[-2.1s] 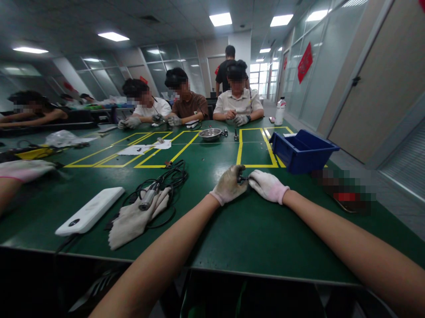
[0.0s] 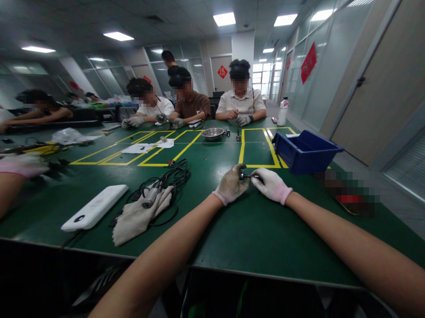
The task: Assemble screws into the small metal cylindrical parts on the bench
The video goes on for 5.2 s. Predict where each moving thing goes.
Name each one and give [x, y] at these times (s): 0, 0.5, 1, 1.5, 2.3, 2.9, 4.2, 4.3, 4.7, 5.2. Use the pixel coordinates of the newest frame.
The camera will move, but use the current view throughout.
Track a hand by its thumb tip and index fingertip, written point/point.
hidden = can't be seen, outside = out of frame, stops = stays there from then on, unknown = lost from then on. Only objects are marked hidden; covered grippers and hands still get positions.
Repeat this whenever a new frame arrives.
right hand: [254, 179]/[252, 177] [254, 179]/[254, 181] [253, 181]/[258, 184] stops

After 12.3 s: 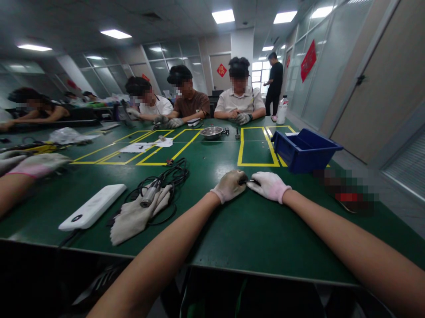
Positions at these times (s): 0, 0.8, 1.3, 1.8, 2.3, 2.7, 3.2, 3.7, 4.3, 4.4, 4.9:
right hand: [249, 184]/[257, 185] [249, 183]/[255, 183] [250, 182]/[253, 182] [250, 182]/[252, 182] [253, 179]/[249, 175] [253, 178]/[248, 175] [254, 178]/[250, 176] [253, 178]/[250, 175] [251, 181]/[250, 177] [251, 181]/[250, 177] [252, 183]/[252, 181]

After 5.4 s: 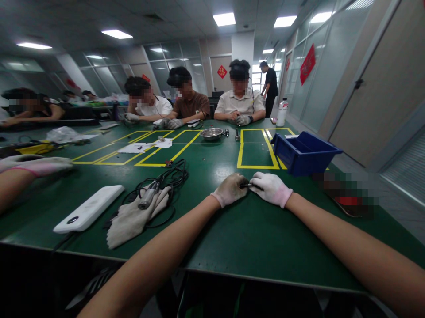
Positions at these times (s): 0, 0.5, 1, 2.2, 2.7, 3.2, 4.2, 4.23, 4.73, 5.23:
small metal cylindrical part with thin shaft: [244, 185] [244, 185] [246, 185] [243, 183] [242, 183] [241, 181] [239, 177] stops
left hand: [246, 188]/[249, 186] [247, 188]/[250, 186] [250, 189]/[252, 186] [247, 187]/[247, 186] [247, 187]/[246, 183] [247, 186]/[246, 182] [243, 180]/[242, 171] stops

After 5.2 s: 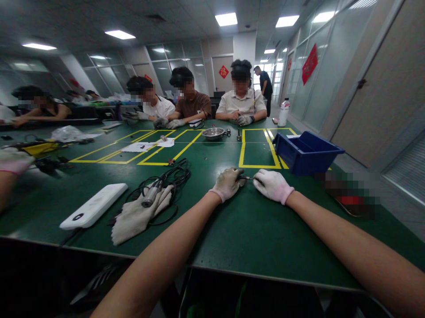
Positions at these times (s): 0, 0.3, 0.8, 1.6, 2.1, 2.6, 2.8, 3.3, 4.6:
small metal cylindrical part with thin shaft: [242, 177] [242, 177] [248, 178] [249, 180] [247, 179] [248, 181] stops
left hand: [244, 180]/[245, 171] [245, 179]/[247, 172] [251, 181]/[254, 181] [252, 188]/[253, 182] [253, 186]/[254, 174] [228, 168]/[232, 167] [222, 169]/[226, 168] [234, 172]/[239, 176] [253, 177]/[252, 180]
right hand: [255, 181]/[256, 181] [255, 180]/[253, 177] [255, 175]/[251, 174] [253, 175]/[250, 168] [252, 178]/[249, 171] [260, 180]/[255, 179] [256, 180]/[252, 178] [250, 189]/[251, 182] [249, 190]/[253, 183]

